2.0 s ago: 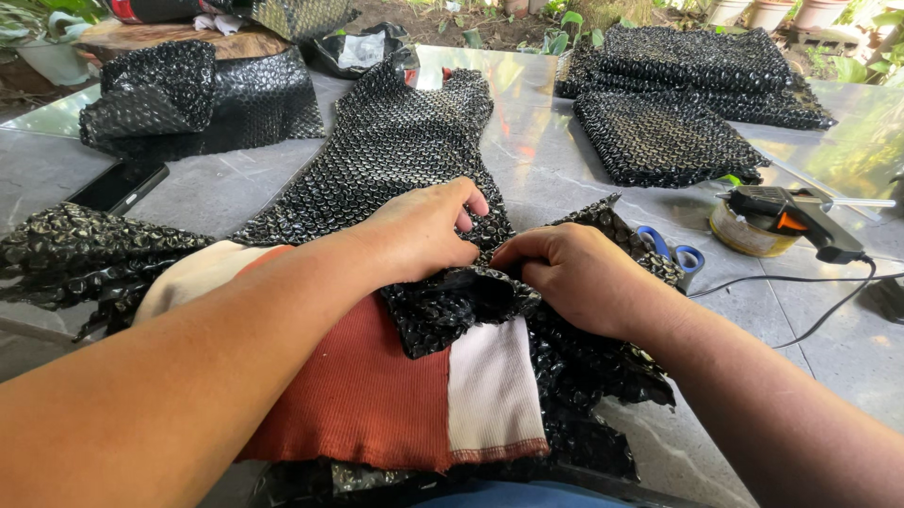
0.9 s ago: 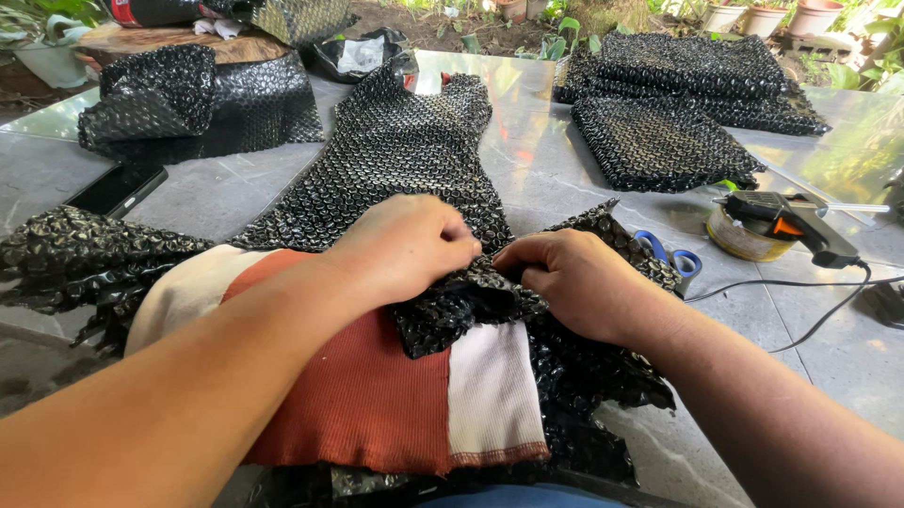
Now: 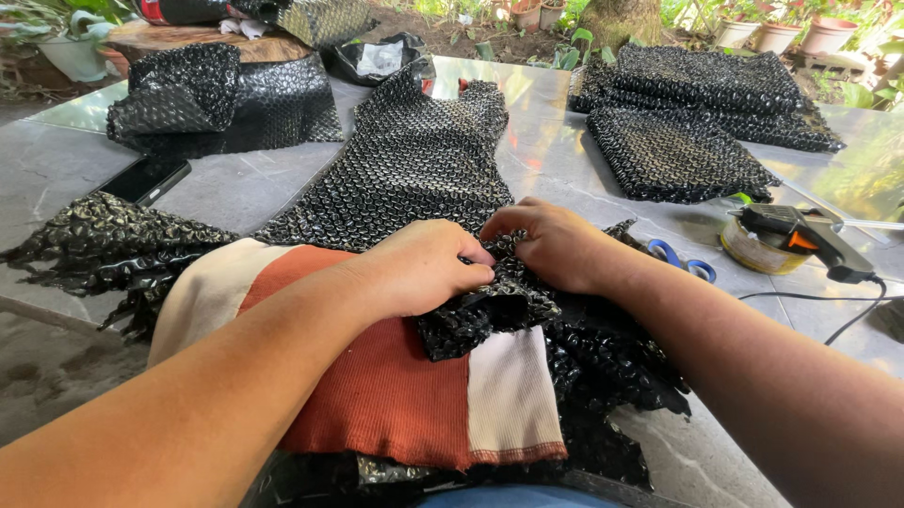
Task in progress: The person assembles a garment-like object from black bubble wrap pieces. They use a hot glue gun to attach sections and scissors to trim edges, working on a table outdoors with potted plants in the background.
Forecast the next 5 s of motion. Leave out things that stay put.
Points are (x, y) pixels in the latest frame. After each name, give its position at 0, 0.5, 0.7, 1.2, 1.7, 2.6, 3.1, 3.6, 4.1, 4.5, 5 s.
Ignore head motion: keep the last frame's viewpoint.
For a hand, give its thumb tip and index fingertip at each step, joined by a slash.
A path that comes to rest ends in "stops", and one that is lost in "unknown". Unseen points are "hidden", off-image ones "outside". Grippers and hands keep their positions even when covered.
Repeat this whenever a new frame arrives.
folded black bubble wrap sheet: (675, 152) (675, 152) (675, 152) (675, 152) (675, 152) (675, 152) (675, 152) (675, 152) (679, 134) (595, 88) (450, 44)
black bubble wrap ruffle: (487, 303) (486, 310) (489, 313) (494, 318) (469, 274) (488, 295) (491, 293) (482, 254) stops
left hand: (485, 281)/(489, 274) (483, 284)/(484, 275) (492, 284)/(493, 274) (495, 288)/(496, 270) (430, 180)/(425, 167) (465, 273)/(478, 270) (468, 270)/(481, 271) (474, 188)/(476, 197) (433, 181)/(439, 190) (431, 132)/(435, 145) (399, 56)/(413, 72)
right hand: (526, 258)/(490, 252) (521, 261)/(492, 262) (535, 251)/(501, 244) (529, 258)/(500, 252) (546, 182)/(560, 197) (538, 230)/(513, 229) (526, 247)/(494, 247) (618, 174)/(623, 159) (645, 146)/(636, 145) (656, 28)/(641, 32) (590, 68)/(567, 79)

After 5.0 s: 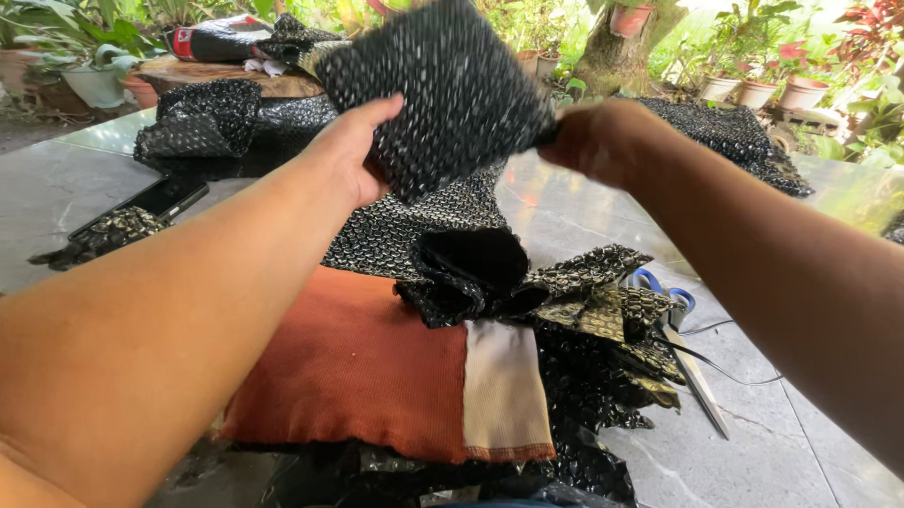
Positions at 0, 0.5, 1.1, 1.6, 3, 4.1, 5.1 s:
folded black bubble wrap sheet: (438, 96) (408, 195) (408, 193) (407, 201) (395, 276) (395, 276) (374, 186)
blue-handled scissors: (675, 339) (675, 339) (675, 339) (675, 339) (778, 448) (715, 280) (520, 161)
left hand: (395, 101)/(408, 115) (365, 193)/(361, 199) (355, 181)/(339, 193) (371, 196)/(312, 181) (717, 356)/(732, 323) (672, 197)/(673, 208) (355, 172)/(354, 182)
right hand: (565, 116)/(545, 125) (522, 199)/(521, 193) (564, 187)/(552, 191) (657, 227)/(650, 260) (827, 431)/(799, 430) (821, 309)/(776, 317) (542, 162)/(532, 200)

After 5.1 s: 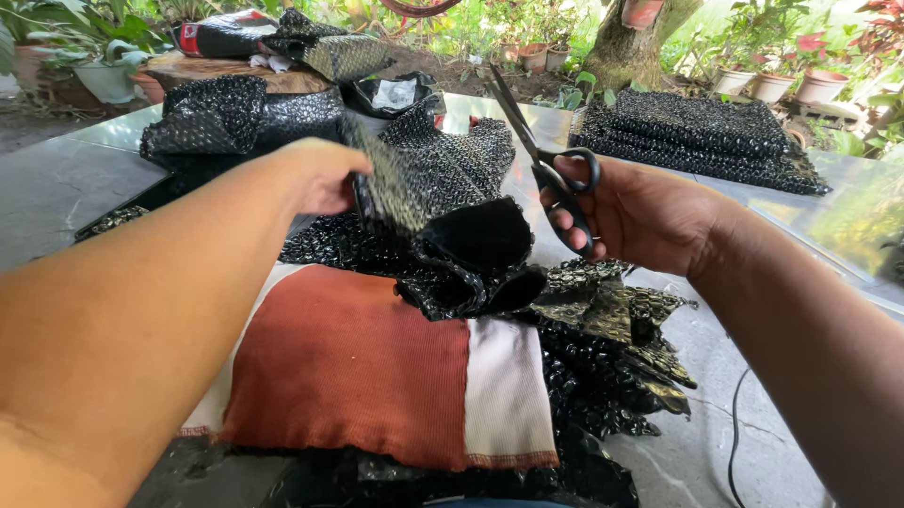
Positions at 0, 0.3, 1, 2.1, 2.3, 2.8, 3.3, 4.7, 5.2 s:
folded black bubble wrap sheet: (388, 183) (429, 155) (526, 158) (549, 186) (560, 186) (554, 182) (523, 182) (494, 188) (487, 169)
blue-handled scissors: (544, 162) (550, 169) (628, 154) (661, 203) (664, 206) (666, 217) (649, 255) (646, 274) (646, 274)
left hand: (370, 169)/(368, 179) (384, 106)/(392, 117) (433, 171)/(425, 177) (513, 194)/(495, 206) (525, 196)/(505, 214) (519, 166)/(514, 175) (474, 184)/(464, 188) (370, 201)/(367, 200) (384, 166)/(360, 155)
right hand: (566, 163)/(554, 203) (577, 170)/(564, 211) (653, 154)/(634, 189) (682, 196)/(668, 233) (686, 200)/(675, 236) (679, 209)/(673, 245) (644, 241)/(651, 272) (617, 224)/(632, 232) (582, 153)/(591, 156)

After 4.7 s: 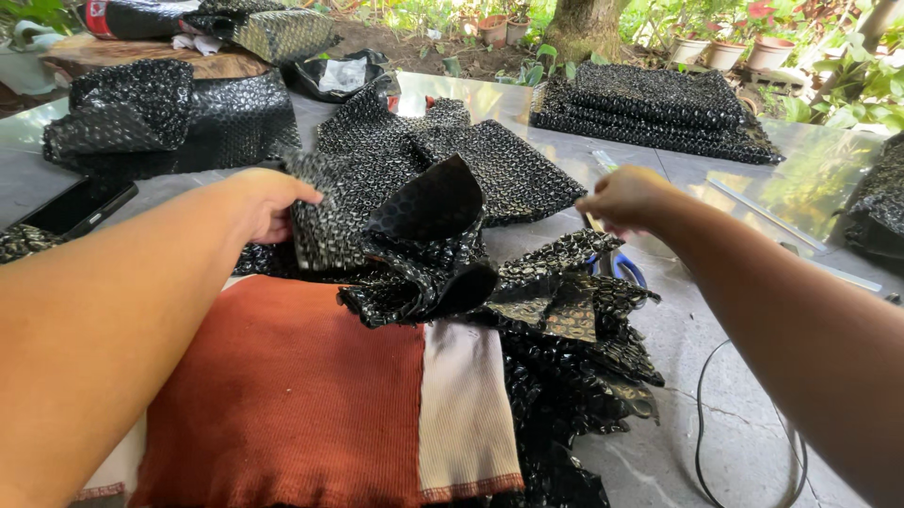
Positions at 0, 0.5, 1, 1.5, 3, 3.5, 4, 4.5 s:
folded black bubble wrap sheet: (452, 176) (440, 158) (406, 101) (367, 50) (274, 351) (252, 373) (247, 381) (251, 387)
blue-handled scissors: (610, 257) (610, 257) (610, 257) (610, 257) hidden hidden (638, 258) (616, 154)
left hand: (318, 199)/(314, 198) (324, 161)/(298, 150) outside/(334, 24) outside (406, 373)/(381, 282) (408, 417)/(376, 318) (412, 389)/(368, 305) (395, 364)/(366, 302)
right hand: (581, 208)/(597, 215) (541, 135)/(550, 137) (415, 63)/(415, 20) outside (409, 247)/(407, 220) (598, 238)/(622, 244) (615, 239)/(632, 243) (614, 154)/(610, 134)

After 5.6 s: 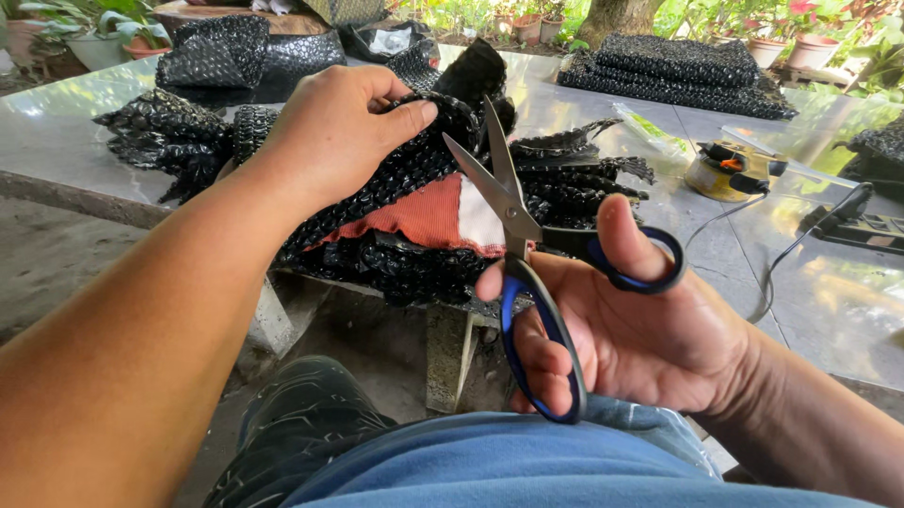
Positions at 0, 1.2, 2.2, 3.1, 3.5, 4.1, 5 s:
folded black bubble wrap sheet: (360, 176) (371, 163) (325, 131) (355, 165) (350, 160) (362, 160) (370, 150)
blue-handled scissors: (525, 233) (507, 192) (493, 177) (502, 170) (502, 162) (495, 163) (472, 142)
left hand: (430, 111)/(405, 111) (425, 81)/(409, 86) (415, 146)/(411, 105) (424, 118)/(415, 98) (438, 151)/(417, 92) (425, 100)/(422, 66) (400, 84)/(406, 59)
right hand: (630, 198)/(488, 293) (602, 134)/(460, 244) (572, 134)/(465, 229) (601, 104)/(466, 220) (608, 96)/(468, 216) (588, 95)/(459, 222) (571, 62)/(439, 194)

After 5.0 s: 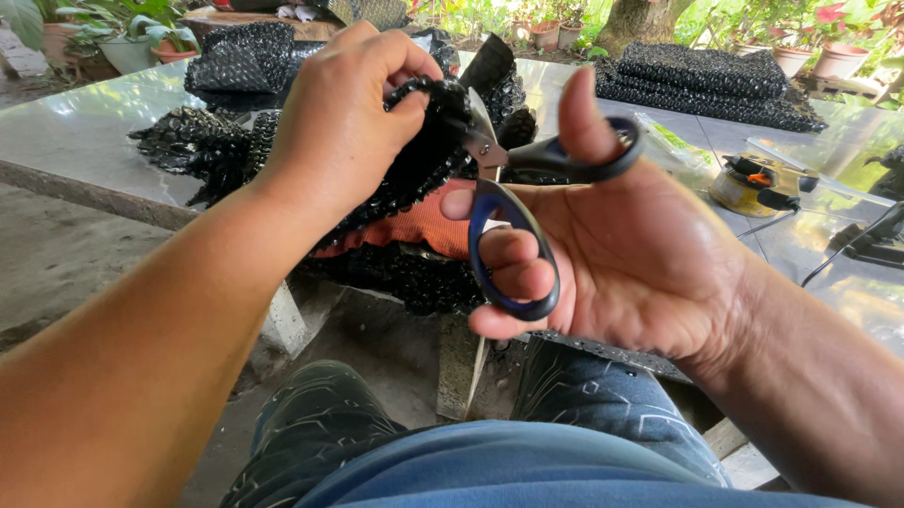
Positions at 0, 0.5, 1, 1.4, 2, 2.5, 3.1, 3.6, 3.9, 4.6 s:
folded black bubble wrap sheet: (388, 162) (383, 136) (364, 117) (379, 143) (375, 140) (376, 151) (376, 154) (378, 173) (359, 172) (345, 182)
blue-handled scissors: (493, 159) (485, 120) (493, 101) (484, 101) (490, 112) (465, 110) (464, 119) (454, 124) (456, 127) (468, 172)
left hand: (420, 98)/(427, 73) (403, 54)/(407, 26) (404, 28)/(399, 1) (425, 58)/(429, 33) (393, 51)/(393, 26) (403, 70)/(406, 45) (381, 69)/(394, 51) (403, 92)/(413, 72) (405, 88)/(399, 56) (409, 34)/(406, 72)
right hand: (596, 81)/(458, 211) (576, 22)/(453, 181) (575, 4)/(459, 148) outside/(439, 164) (581, 2)/(450, 177) outside/(428, 189) (523, 7)/(432, 195) (484, 19)/(421, 190) (499, 32)/(427, 195) (510, 114)/(446, 246)

